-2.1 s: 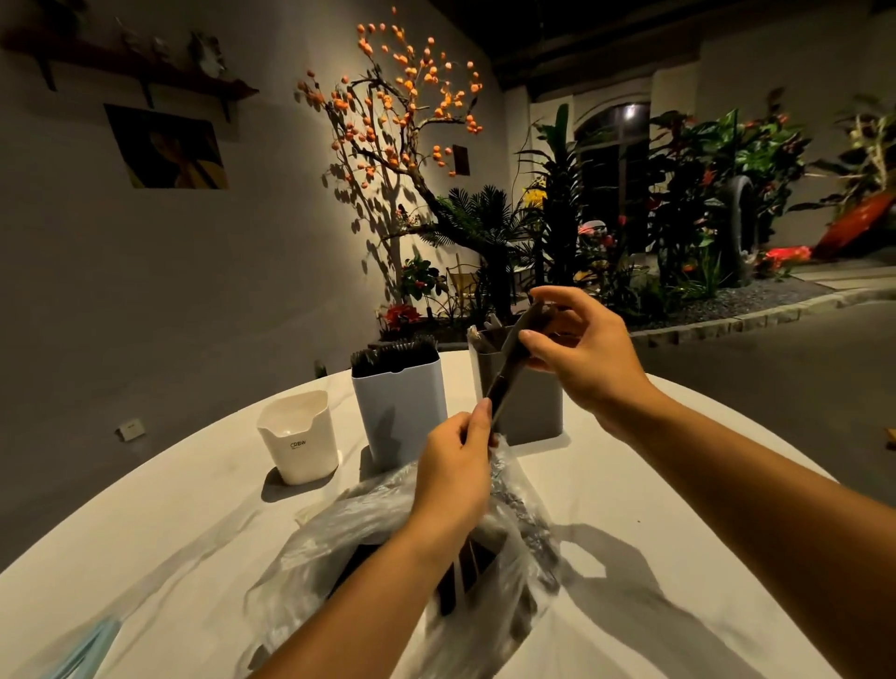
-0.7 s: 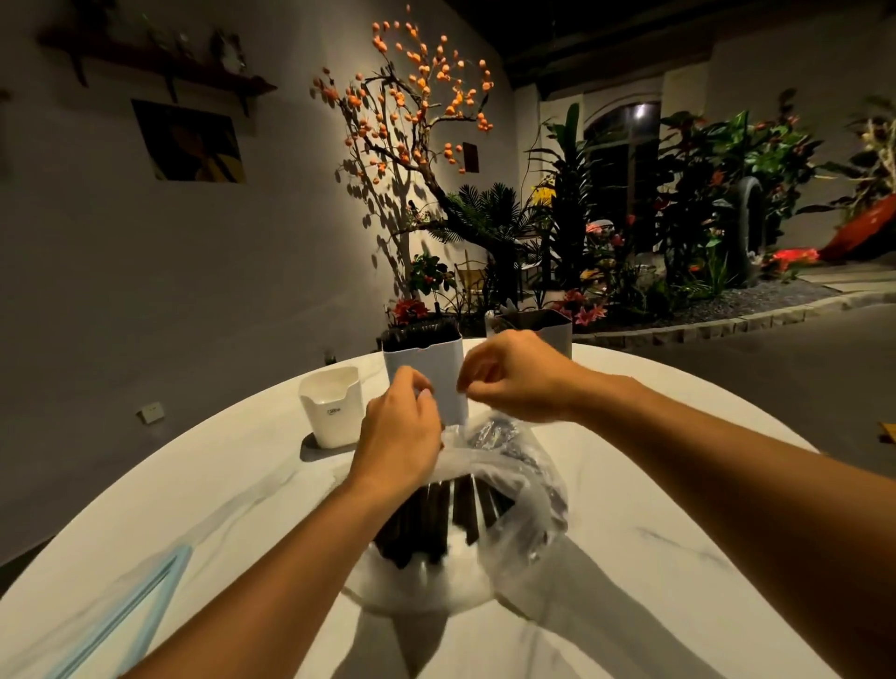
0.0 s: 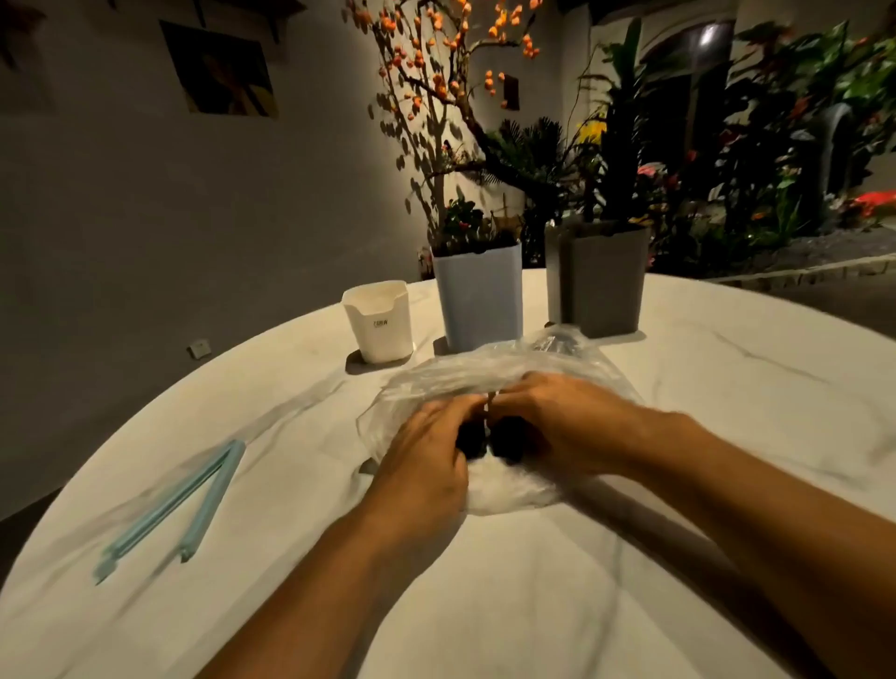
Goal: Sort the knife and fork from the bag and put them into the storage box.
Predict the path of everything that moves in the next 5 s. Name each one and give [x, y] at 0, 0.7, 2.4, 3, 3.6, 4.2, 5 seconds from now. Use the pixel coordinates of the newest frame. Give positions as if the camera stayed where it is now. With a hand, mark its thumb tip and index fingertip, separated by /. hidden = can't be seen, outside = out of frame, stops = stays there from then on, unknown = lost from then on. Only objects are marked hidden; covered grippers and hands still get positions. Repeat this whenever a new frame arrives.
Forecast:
bunch of black plastic knives: hidden hidden [439, 430] [439, 390] [441, 407] [437, 407] [456, 385]
left hand: [455, 445]/[482, 396] [447, 442]/[470, 413] [429, 397]/[458, 394] [426, 354]/[448, 368] [442, 376]/[464, 407] [434, 378]/[469, 374] [429, 380]/[474, 431]
right hand: [499, 446]/[470, 411] [491, 460]/[462, 429] [436, 448]/[422, 402] [490, 372]/[478, 404] [495, 361]/[468, 391] [489, 405]/[475, 409] [517, 387]/[507, 378]

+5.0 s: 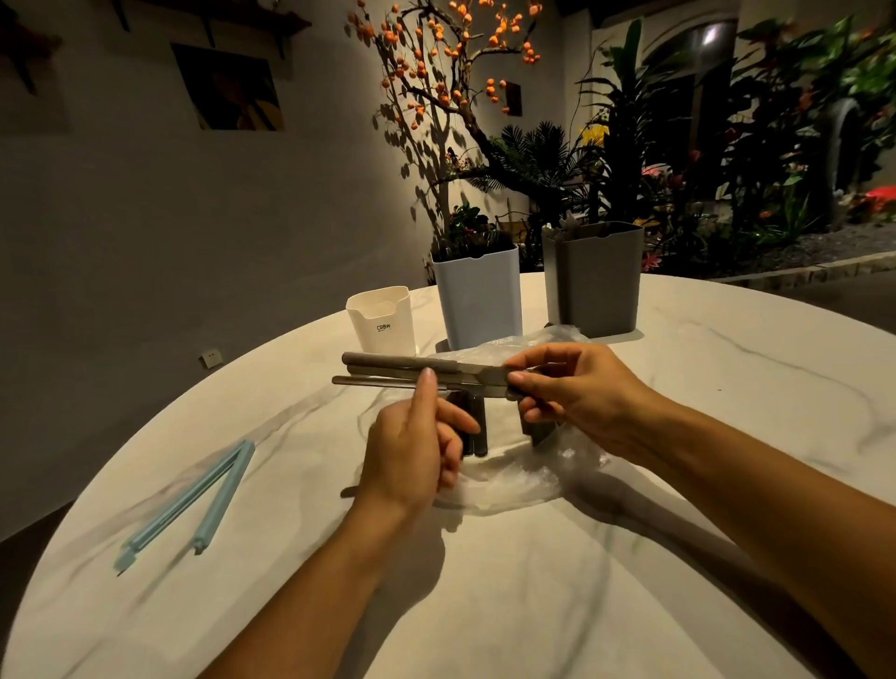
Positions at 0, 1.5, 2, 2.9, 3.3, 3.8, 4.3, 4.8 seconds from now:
bunch of black plastic knives: [455, 377] [486, 350] [492, 314] [554, 202] [610, 157] [600, 190] [586, 219] hidden
left hand: [428, 372]/[474, 421] [493, 392]/[492, 354] [508, 335]/[521, 335] [573, 231]/[588, 231] [591, 256]/[568, 230] [577, 271]/[556, 220] [549, 271]/[550, 231] [500, 297]/[501, 331]
right hand: [514, 378]/[504, 370] [469, 363]/[460, 352] [478, 289]/[483, 208] [546, 171]/[543, 105] [616, 111]/[629, 46] [595, 166]/[596, 113] [598, 229]/[578, 205] [513, 328]/[521, 355]

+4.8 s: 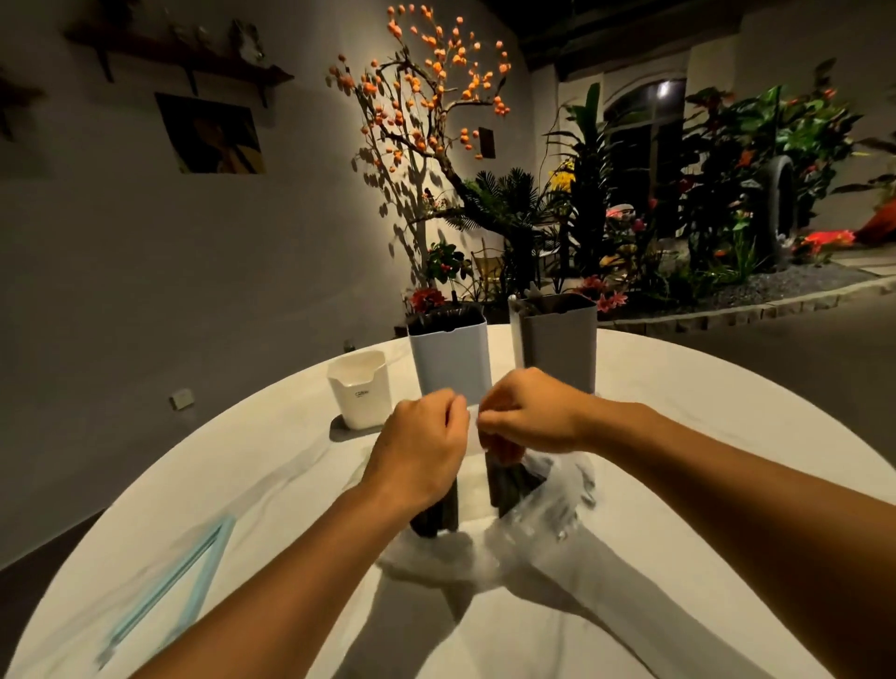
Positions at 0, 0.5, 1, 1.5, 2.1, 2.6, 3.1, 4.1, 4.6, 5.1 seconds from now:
bunch of black plastic forks: hidden hidden hidden hidden hidden hidden [434, 513] [439, 515] [364, 479] [417, 462]
left hand: [463, 392]/[464, 422] [486, 519]/[435, 422] [401, 482]/[408, 441] [460, 502]/[446, 476] [410, 475]/[427, 478] [407, 475]/[425, 480] [399, 472]/[419, 479] [402, 440]/[436, 450] [310, 435]/[344, 440] [384, 442]/[400, 436]
right hand: [475, 418]/[483, 442] [501, 488]/[496, 453] [451, 475]/[456, 463] [476, 513]/[450, 464] [476, 518]/[457, 497] [463, 528]/[433, 497] [447, 549]/[420, 521] [421, 503]/[395, 469] [449, 512]/[422, 504] [469, 436]/[458, 447]

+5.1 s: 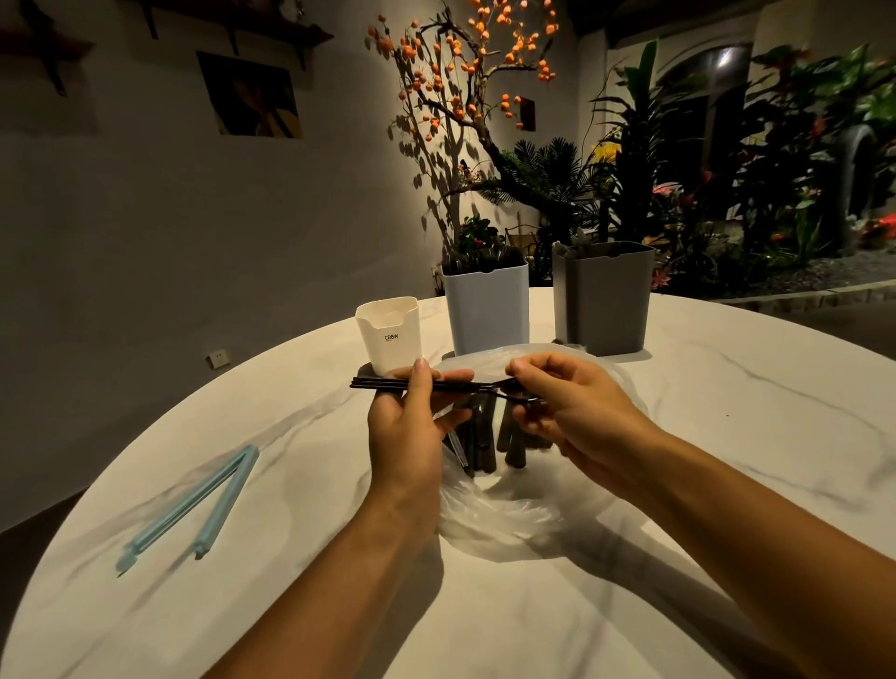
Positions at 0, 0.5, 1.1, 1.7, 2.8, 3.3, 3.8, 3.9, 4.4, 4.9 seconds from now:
bunch of black plastic forks: [455, 386] [474, 387] [488, 394] [502, 393] [534, 195] [496, 230] hidden hidden hidden hidden
left hand: [420, 362]/[437, 360] [436, 373]/[413, 362] [483, 403]/[486, 430] [486, 399]/[494, 459] [455, 263]/[457, 250] [471, 289]/[454, 238] [455, 275]/[461, 239] [459, 269]/[468, 244] [495, 377]/[499, 370] [471, 430]/[455, 383]
right hand: [514, 362]/[501, 375] [538, 347]/[532, 355] [526, 353]/[533, 332] [520, 357]/[531, 310] [574, 140]/[571, 96] [506, 213]/[493, 188] [518, 236]/[499, 224] [502, 238]/[494, 230] [523, 387]/[523, 399] [506, 454]/[482, 430]

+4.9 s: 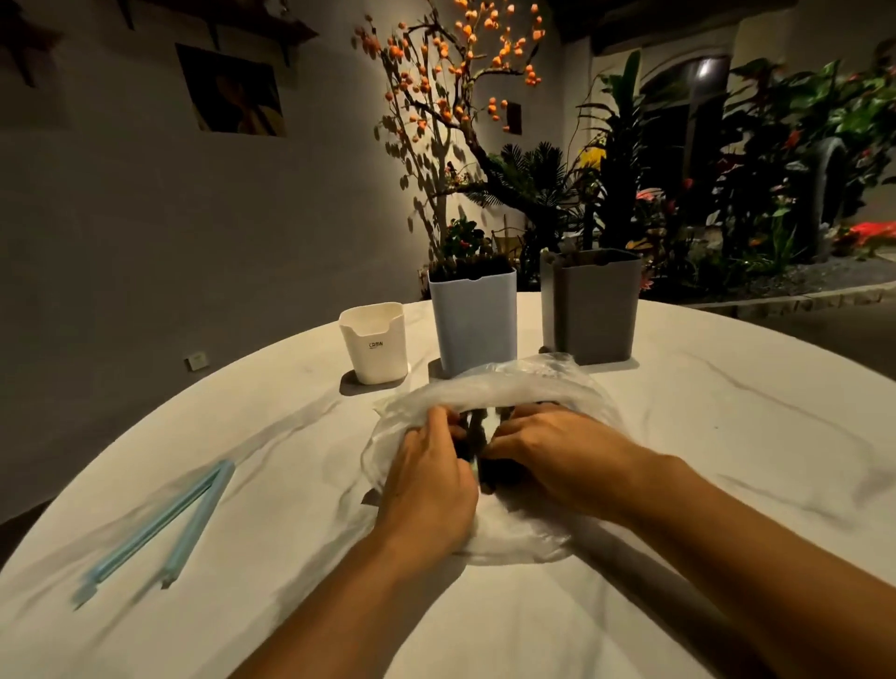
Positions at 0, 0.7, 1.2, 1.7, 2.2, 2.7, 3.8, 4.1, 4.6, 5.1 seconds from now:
bunch of black plastic knives: hidden [465, 450] [455, 449] [447, 421] [447, 410] [462, 399] [479, 389] [493, 396] [508, 352] [582, 266]
left hand: [455, 449]/[439, 399] [466, 452]/[464, 412] [444, 405]/[473, 403] [414, 392]/[429, 408] [415, 394]/[418, 397] [452, 406]/[450, 424] [477, 408]/[501, 409] [478, 401]/[518, 417] [503, 342]/[534, 406] [569, 244]/[603, 301]
right hand: [490, 474]/[466, 448] [497, 484]/[466, 451] [462, 462]/[452, 424] [529, 392]/[497, 406] [509, 412]/[495, 398] [525, 397]/[508, 378] [439, 391]/[453, 301] [464, 354]/[493, 265] [511, 303]/[504, 245] [571, 255]/[565, 239]

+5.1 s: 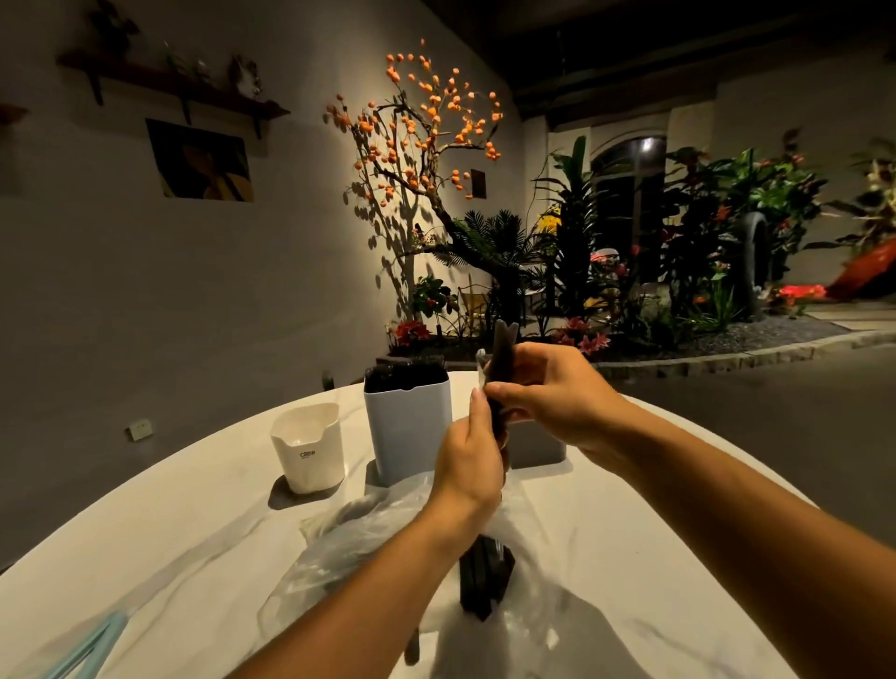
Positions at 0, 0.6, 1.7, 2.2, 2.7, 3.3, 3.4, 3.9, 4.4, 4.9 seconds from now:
bunch of black plastic knives: [498, 399] [544, 314] hidden hidden hidden hidden hidden hidden hidden hidden
black plastic cutlery: hidden hidden hidden hidden hidden hidden hidden [417, 626] [406, 634] [363, 581]
left hand: [483, 382]/[523, 427] [502, 399]/[481, 347] [421, 449]/[441, 458] [407, 616]/[400, 551] [363, 565]/[381, 539] [352, 598]/[353, 545] [350, 600]/[366, 557] [356, 592]/[378, 575] [349, 589]/[373, 579] [370, 559]/[391, 563]
right hand: [487, 390]/[481, 373] [545, 299]/[549, 279] [472, 452]/[462, 458] [456, 578]/[458, 553] [439, 580]/[422, 552] [409, 639]/[368, 579] [407, 644]/[372, 586] [408, 643]/[373, 609] [403, 651]/[373, 606] [363, 631]/[358, 563]

